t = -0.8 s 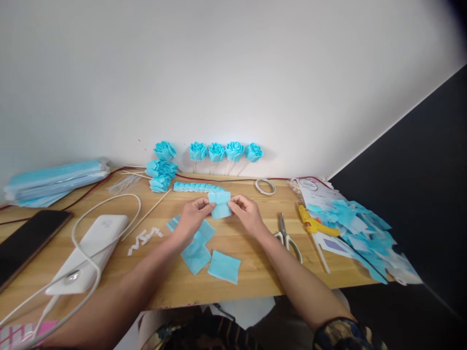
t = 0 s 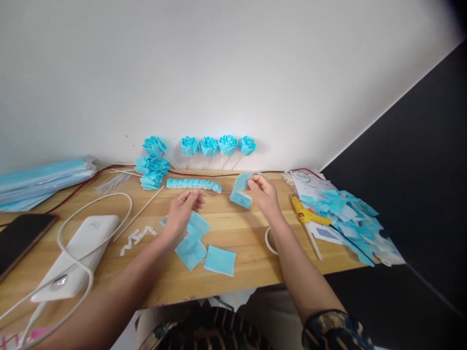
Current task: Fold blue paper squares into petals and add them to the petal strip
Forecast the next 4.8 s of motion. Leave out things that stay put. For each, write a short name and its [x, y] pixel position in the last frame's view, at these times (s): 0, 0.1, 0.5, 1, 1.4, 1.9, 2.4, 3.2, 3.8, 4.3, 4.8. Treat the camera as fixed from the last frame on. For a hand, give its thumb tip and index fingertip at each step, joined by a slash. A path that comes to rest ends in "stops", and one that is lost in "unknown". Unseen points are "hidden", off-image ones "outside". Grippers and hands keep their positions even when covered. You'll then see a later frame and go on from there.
blue paper square: [242, 183] [246, 180] [239, 198] stops
blue paper square: [220, 261] [220, 261] [220, 261] [219, 260] [223, 207] [214, 202] [213, 204] [213, 203] [213, 197] [208, 200] [206, 200]
left hand: [199, 190]/[202, 198] [199, 190]/[202, 196] [201, 192]/[204, 197] [202, 205]/[205, 205] [217, 203]/[218, 210] [212, 201]/[208, 202] [213, 200]/[213, 201] [215, 204]/[209, 212] [202, 192]/[199, 193] [212, 202]/[214, 203] [209, 203]/[212, 205]
right hand: [248, 182]/[247, 183] [252, 179]/[250, 180] [245, 190]/[242, 191] [223, 251]/[224, 253] [227, 206]/[231, 205] [234, 209]/[231, 191] [215, 195]/[216, 199] [233, 182]/[223, 186] [221, 195]/[223, 200] [217, 202]/[211, 204] [217, 204]/[210, 207]

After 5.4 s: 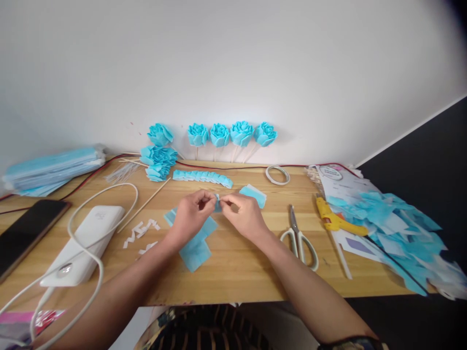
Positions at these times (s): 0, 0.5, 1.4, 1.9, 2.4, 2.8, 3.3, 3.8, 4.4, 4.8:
blue paper square: [216, 203] [217, 205] [213, 196] [214, 202] [218, 190] [225, 188] [223, 190] [243, 171] [255, 197] [252, 195]
left hand: [215, 201]/[215, 206] [216, 198]/[215, 204] [216, 201]/[216, 205] [213, 204]/[213, 211] [223, 213]/[225, 221] [202, 187]/[200, 196] [167, 185]/[161, 193] [156, 193]/[160, 199] [170, 192]/[163, 205] [167, 196]/[163, 202]
right hand: [224, 203]/[218, 208] [224, 200]/[221, 211] [221, 197]/[218, 203] [220, 198]/[220, 209] [229, 191]/[230, 202] [236, 185]/[234, 194] [236, 185]/[234, 195] [257, 169]/[254, 175] [269, 195]/[265, 189] [265, 189]/[261, 199]

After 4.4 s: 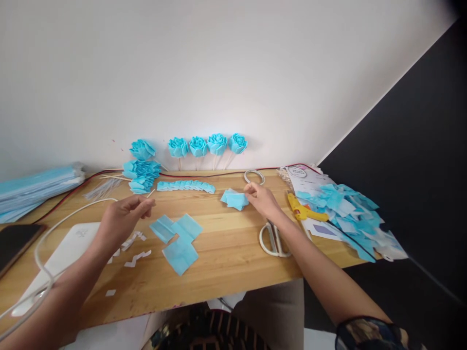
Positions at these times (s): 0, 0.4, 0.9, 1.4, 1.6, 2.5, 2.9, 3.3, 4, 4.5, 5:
blue paper square: [188, 228] [188, 228] [188, 228] [188, 228] [188, 228] [188, 228] [188, 228] [188, 228] [185, 228] [201, 217] [228, 199]
left hand: [154, 200]/[148, 213] [152, 205]/[147, 211] [141, 207]/[140, 208] [137, 209]/[139, 209] [124, 211]/[132, 213] [228, 201]/[237, 196] [211, 164]/[214, 158] [185, 177]/[193, 177] [141, 231]/[150, 232] [198, 222]/[199, 191] [196, 196]/[195, 180]
right hand: [247, 195]/[243, 190] [242, 190]/[241, 200] [244, 196]/[238, 198] [237, 197]/[234, 196] [243, 199]/[234, 197] [265, 181]/[257, 175] [188, 274]/[173, 280] [123, 266]/[109, 277] [195, 217]/[195, 221] [208, 214]/[201, 208] [238, 193]/[228, 185]

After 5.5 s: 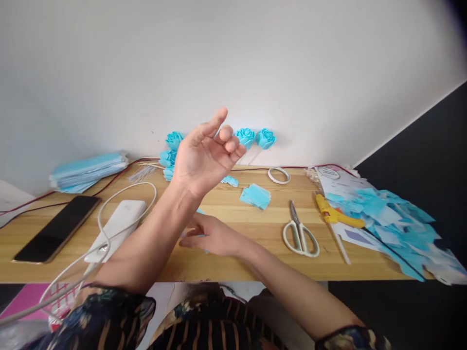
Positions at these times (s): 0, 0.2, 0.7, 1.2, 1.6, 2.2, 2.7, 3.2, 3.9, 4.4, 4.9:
left hand: [220, 117]/[233, 114] [204, 121]/[218, 119] [151, 158]/[153, 159] [147, 121]/[152, 123] [154, 122]/[161, 126] [157, 159]/[162, 157] [162, 224]/[170, 221] [164, 220]/[166, 223] [166, 213]/[169, 215] [176, 209]/[176, 216] [179, 209]/[180, 213]
right hand: [175, 246]/[167, 227] [179, 221]/[178, 226] [163, 205]/[165, 214] [146, 235]/[133, 242] [146, 227]/[142, 219] [172, 205]/[167, 200] [173, 209]/[177, 210] [171, 207]/[177, 210] [177, 213]/[181, 215] [181, 206]/[180, 211] [183, 205]/[182, 210]

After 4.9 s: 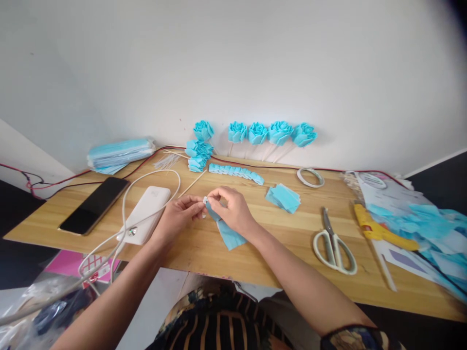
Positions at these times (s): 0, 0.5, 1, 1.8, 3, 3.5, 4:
blue paper square: [212, 209] [212, 209] [212, 209] [214, 206] [246, 189] stops
left hand: [206, 203]/[205, 206] [209, 202]/[206, 207] [201, 198]/[197, 205] [189, 195]/[186, 197] [245, 189]/[242, 190] [246, 191]/[237, 192] [239, 184]/[235, 192]
right hand: [210, 199]/[208, 203] [211, 200]/[211, 204] [226, 190]/[217, 190] [221, 200]/[220, 203] [248, 188]/[245, 173] [250, 186]/[247, 175] [254, 181]/[251, 184]

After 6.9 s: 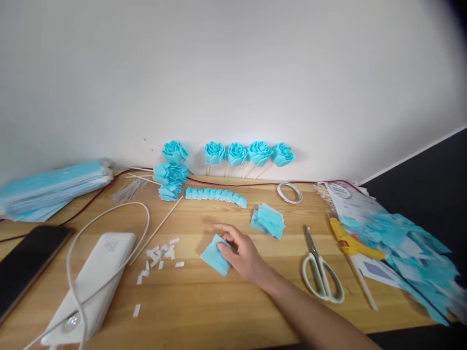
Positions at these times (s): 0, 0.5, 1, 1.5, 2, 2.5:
blue paper square: [217, 255] [230, 232] [250, 212] [250, 215] [242, 208] [257, 227]
white-handled scissors: [317, 262] [317, 262] [317, 262] [317, 262] [320, 266] [313, 230]
right hand: [220, 244]/[213, 228] [235, 226]/[235, 203] [253, 206]/[253, 177] [260, 211]/[259, 184] [320, 277]/[317, 251] [307, 223]/[296, 206]

